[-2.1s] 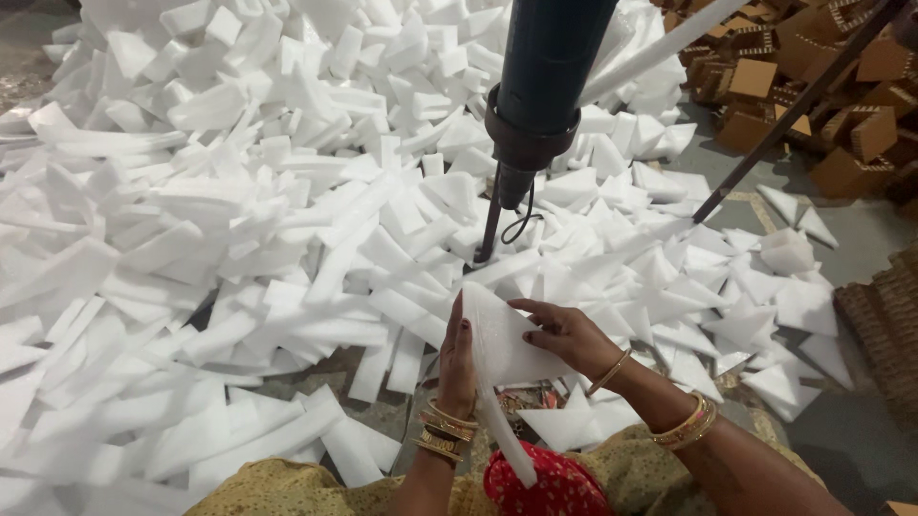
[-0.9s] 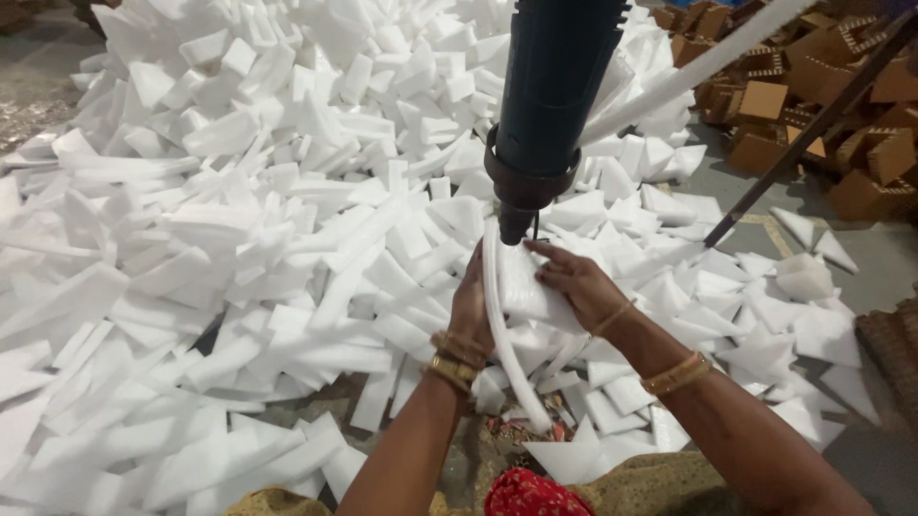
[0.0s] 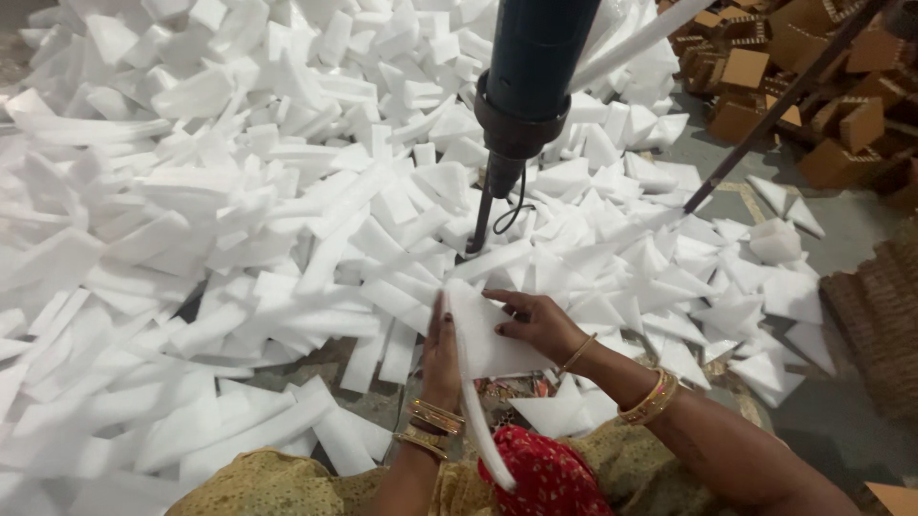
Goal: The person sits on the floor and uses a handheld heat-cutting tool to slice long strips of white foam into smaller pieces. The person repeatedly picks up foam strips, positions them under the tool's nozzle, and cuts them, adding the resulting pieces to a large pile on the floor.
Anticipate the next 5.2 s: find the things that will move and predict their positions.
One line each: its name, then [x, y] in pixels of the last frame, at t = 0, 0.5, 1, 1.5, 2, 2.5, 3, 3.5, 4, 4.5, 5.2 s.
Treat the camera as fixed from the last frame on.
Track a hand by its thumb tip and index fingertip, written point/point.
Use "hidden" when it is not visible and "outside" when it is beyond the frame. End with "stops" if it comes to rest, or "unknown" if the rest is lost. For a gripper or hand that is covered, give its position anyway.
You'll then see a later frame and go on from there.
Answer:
long white foam strip: [468, 390] [417, 364] [393, 362] [411, 366] [451, 383] [457, 379] [461, 379] [484, 311] [476, 341] [471, 388] [471, 356]
white foam triangle: [495, 344] [460, 359] [433, 370] [450, 377] [482, 384] [488, 395] [493, 394] [523, 334] [513, 358] [507, 398] [499, 378]
white foam triangle: [552, 413] [552, 413] [540, 363] [533, 331] [485, 319] [482, 333] [484, 333] [515, 265] [504, 289] [496, 337] [506, 318]
left hand: [446, 315]/[439, 292] [397, 322]/[401, 311] [374, 318]/[353, 303] [396, 314]/[386, 296] [443, 319]/[425, 291] [450, 317]/[446, 291] [454, 317]/[451, 291] [471, 247]/[482, 227] [460, 275]/[469, 253] [456, 322]/[459, 301] [480, 348]/[464, 316]
right hand: [499, 330]/[483, 293] [487, 341]/[478, 321] [550, 435]/[538, 403] [529, 323]/[543, 312] [499, 302]/[504, 279] [484, 313]/[477, 292] [485, 311]/[478, 290] [514, 241]/[507, 225] [500, 263]/[491, 243] [487, 311]/[477, 291] [505, 295]/[499, 275]

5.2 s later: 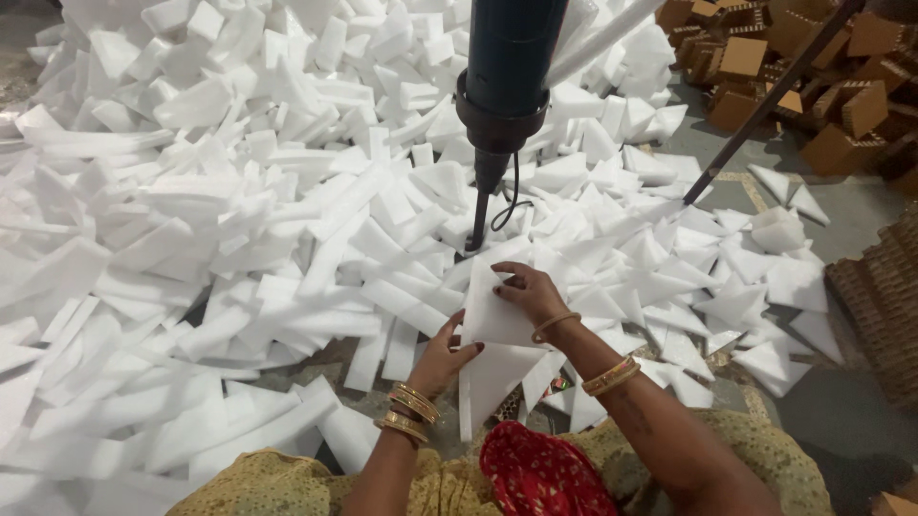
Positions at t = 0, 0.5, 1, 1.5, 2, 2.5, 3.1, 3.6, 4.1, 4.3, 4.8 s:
long white foam strip: [468, 351] [259, 373] outside outside outside outside hidden hidden hidden hidden hidden
white foam triangle: [496, 373] [297, 388] outside outside outside outside hidden hidden hidden hidden hidden
white foam triangle: [499, 312] [268, 333] outside outside outside outside hidden hidden hidden hidden hidden
long white foam strip: [409, 311] [409, 311] [409, 311] [404, 323] [402, 320] [434, 356] [461, 359] [449, 380] [458, 386] [458, 382] [466, 361]
white foam triangle: hidden hidden hidden hidden hidden hidden [475, 333] [484, 333] [488, 335] [489, 333] [497, 311]
left hand: [476, 344]/[459, 312] [170, 309]/[133, 286] [370, 322]/[358, 315] [430, 331]/[417, 344] [429, 330]/[424, 335] [447, 358]/[433, 323] [448, 324]/[444, 308] [445, 328]/[433, 304] [461, 332]/[448, 294] [463, 332]/[449, 294] [447, 299]/[457, 271]
right hand: [499, 289]/[493, 270] [551, 361]/[549, 351] [541, 394]/[514, 362] [546, 407]/[524, 361] [544, 406]/[537, 364] [514, 337]/[526, 311] [478, 358]/[473, 305] [491, 331]/[485, 292] [495, 331]/[487, 293] [496, 331]/[488, 293] [505, 306]/[497, 272]

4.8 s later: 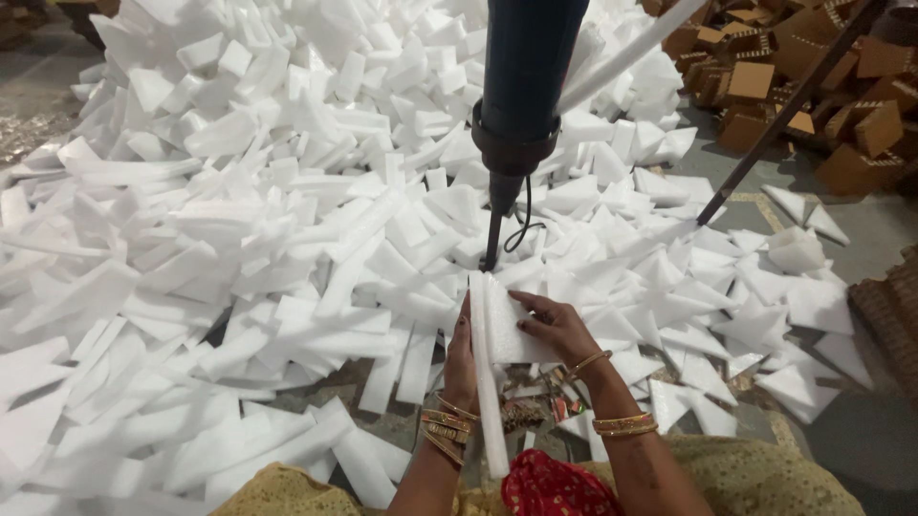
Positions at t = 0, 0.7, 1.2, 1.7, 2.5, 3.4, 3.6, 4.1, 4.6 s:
long white foam strip: [485, 376] [489, 338] [495, 402] [469, 360] [438, 382] [452, 382] [456, 387] [461, 390] [467, 392]
white foam triangle: [514, 330] [520, 290] [517, 345] [497, 339] [475, 400] [490, 398] [488, 416] [491, 418] [500, 414]
white foam triangle: hidden hidden hidden hidden hidden [514, 316] [467, 329] [493, 359] [503, 354]
left hand: [464, 317]/[474, 291] [465, 271]/[475, 242] [473, 338]/[471, 303] [436, 333]/[431, 305] [428, 344]/[415, 329] [445, 339]/[436, 319] [446, 343]/[436, 320] [460, 346]/[452, 317] [465, 340]/[465, 314]
right hand: [521, 324]/[513, 291] [526, 277]/[516, 246] [527, 336]/[515, 297] [508, 344]/[499, 315] [577, 425]/[568, 404] [527, 318]/[542, 305] [469, 357]/[477, 329] [490, 356]/[494, 321] [504, 339]/[495, 310]

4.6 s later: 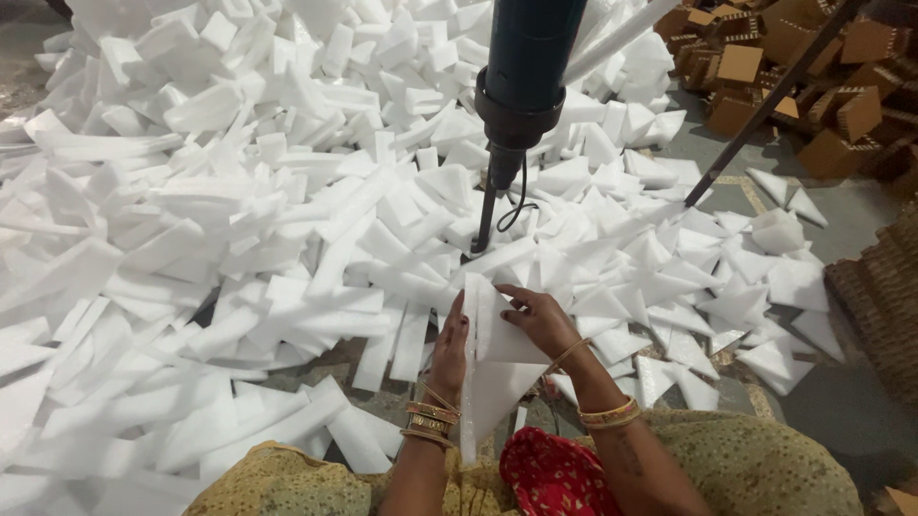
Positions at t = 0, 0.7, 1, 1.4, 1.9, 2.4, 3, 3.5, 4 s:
long white foam strip: [469, 368] [481, 349] [487, 285] [481, 311] [498, 386] [496, 393] [432, 330] [231, 362] outside
white foam triangle: [501, 390] [517, 369] [521, 300] [520, 329] [531, 399] [527, 411] [464, 359] hidden hidden
white foam triangle: [503, 331] [514, 305] [519, 233] [515, 261] [519, 335] [520, 344] [469, 299] hidden hidden
left hand: [465, 317]/[465, 292] [469, 294]/[474, 274] [474, 214]/[485, 204] [463, 245]/[471, 222] [476, 324]/[476, 295] [481, 332]/[480, 303] [440, 338]/[425, 309] outside [344, 383]/[332, 370]
right hand: [504, 316]/[496, 288] [515, 285]/[506, 262] [522, 216]/[511, 200] [513, 235]/[501, 213] [516, 309]/[501, 285] [514, 318]/[500, 292] [525, 290]/[521, 282] [561, 389]/[554, 373] [555, 411]/[552, 374]

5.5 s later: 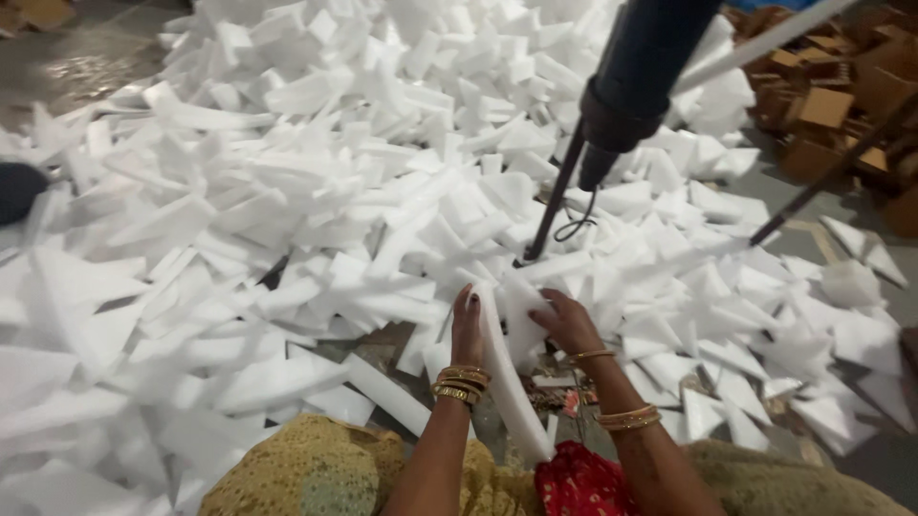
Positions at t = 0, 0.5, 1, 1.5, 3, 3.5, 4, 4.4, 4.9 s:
long white foam strip: [505, 376] [496, 393] [492, 400] [505, 380] [544, 324] [520, 377] [509, 380] [478, 384] [449, 362]
white foam triangle: [522, 315] [509, 322] [520, 342] [535, 339] [580, 280] [551, 331] [537, 337] [480, 347] [466, 351]
left hand: [475, 300]/[471, 286] [492, 313]/[485, 286] [486, 314]/[483, 296] [497, 304]/[493, 284] [530, 236]/[539, 218] [503, 293]/[507, 272] [487, 302]/[490, 280] [441, 327]/[443, 313] [435, 333]/[450, 340]
right hand: [531, 314]/[537, 298] [515, 336]/[518, 298] [529, 334]/[533, 321] [546, 329]/[536, 302] [584, 266]/[574, 237] [556, 319]/[541, 286] [541, 329]/[527, 296] [501, 353]/[485, 330] [484, 368]/[470, 374]

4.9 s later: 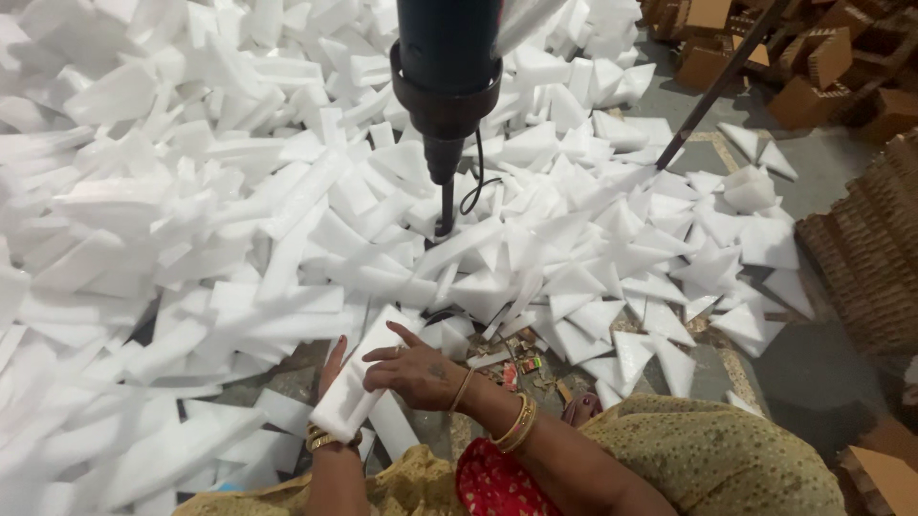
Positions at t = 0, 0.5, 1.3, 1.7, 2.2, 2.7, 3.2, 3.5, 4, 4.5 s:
long white foam strip: [359, 376] [342, 362] [371, 360] [395, 347] [406, 366] [414, 366] [438, 336] [447, 285] [428, 356] [421, 379]
white foam triangle: [376, 358] [385, 376] [402, 377] [435, 359] [443, 379] [450, 379] [477, 353] [487, 294] [468, 368] [460, 388]
white foam triangle: hidden [547, 265] [479, 269] [413, 298] [428, 314] [438, 316] [462, 284] [480, 227] [454, 300] [445, 317]
left hand: [341, 343]/[365, 342] [338, 345]/[334, 329] [369, 326]/[360, 310] [371, 320]/[353, 296] [393, 328]/[371, 289] [410, 330]/[387, 289] [422, 287]/[415, 255] [430, 214]/[432, 186] [400, 301]/[402, 266] [399, 323]/[397, 287]
right hand: [391, 380]/[375, 392] [537, 270]/[553, 251] [503, 267]/[520, 241] [449, 296]/[458, 277] [447, 320]/[431, 284] [456, 320]/[440, 280] [480, 291]/[468, 254] [490, 224]/[479, 190] [474, 297]/[458, 254] [462, 315]/[447, 272]

